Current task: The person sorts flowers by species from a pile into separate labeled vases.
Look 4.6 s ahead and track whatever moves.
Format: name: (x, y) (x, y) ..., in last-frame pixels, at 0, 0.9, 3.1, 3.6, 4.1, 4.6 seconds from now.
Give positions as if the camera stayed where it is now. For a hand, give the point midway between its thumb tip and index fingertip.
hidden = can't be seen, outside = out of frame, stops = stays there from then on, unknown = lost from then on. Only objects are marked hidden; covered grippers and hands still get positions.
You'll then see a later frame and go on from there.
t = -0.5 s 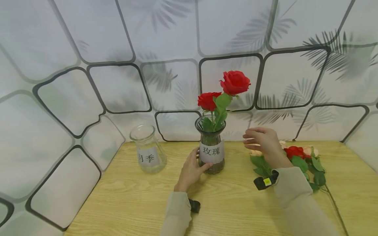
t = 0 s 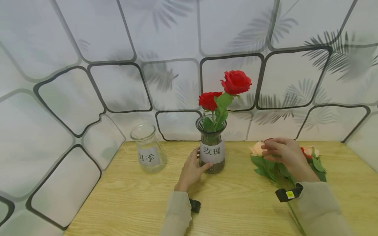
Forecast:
dark red rosebud with stem: (283, 169) (283, 169) hidden (289, 162) (293, 152) (294, 145)
right hand: (262, 142) (299, 160) unknown

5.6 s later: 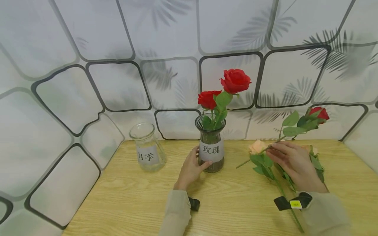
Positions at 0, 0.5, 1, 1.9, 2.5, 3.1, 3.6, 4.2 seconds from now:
dark red rosebud with stem: (291, 132) (290, 125) (292, 123) (278, 114) (261, 106) (238, 111) (231, 114) (230, 114)
right hand: (274, 143) (267, 131) (261, 124) (243, 119) (229, 120) (227, 121) (224, 124) (247, 139)

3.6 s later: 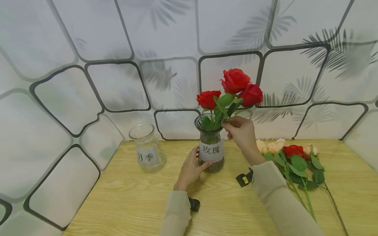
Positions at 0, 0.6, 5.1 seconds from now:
open red rose with stem: (299, 170) (299, 170) (311, 163)
right hand: (223, 124) (247, 138) (310, 171)

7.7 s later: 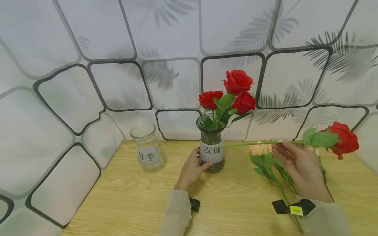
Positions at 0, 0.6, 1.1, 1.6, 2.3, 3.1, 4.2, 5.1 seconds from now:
open red rose with stem: (301, 142) (301, 134) (301, 130) (295, 123) (285, 105) (253, 106) (233, 112) (232, 114)
right hand: (282, 140) (282, 131) (278, 127) (269, 120) (260, 109) (235, 114) (225, 121) (253, 134)

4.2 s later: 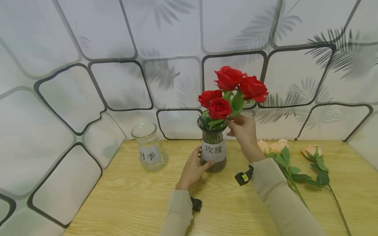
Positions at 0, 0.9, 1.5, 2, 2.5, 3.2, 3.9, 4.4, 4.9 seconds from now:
peach rose with stem: (272, 158) (272, 158) (272, 158) (272, 158) (272, 158) (272, 158) (272, 158) (268, 166) (269, 166)
left hand: (207, 152) (188, 155) (159, 153) (143, 153) (145, 154) (146, 153) unknown
right hand: (226, 120) (255, 134) (282, 145) (295, 155) (306, 164) (293, 177) (280, 183) (280, 187) (279, 184)

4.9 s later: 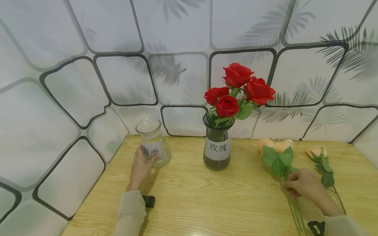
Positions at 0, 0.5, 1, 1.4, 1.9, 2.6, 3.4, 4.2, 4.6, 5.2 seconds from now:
peach rose with stem: (280, 167) (281, 165) (286, 161) (286, 160) (282, 160) (270, 162) (249, 160) (229, 156) (216, 153) (201, 144)
right hand: (283, 184) (285, 180) (283, 175) (281, 169) (273, 165) (256, 162) (231, 158) (212, 153) (199, 148) (187, 138)

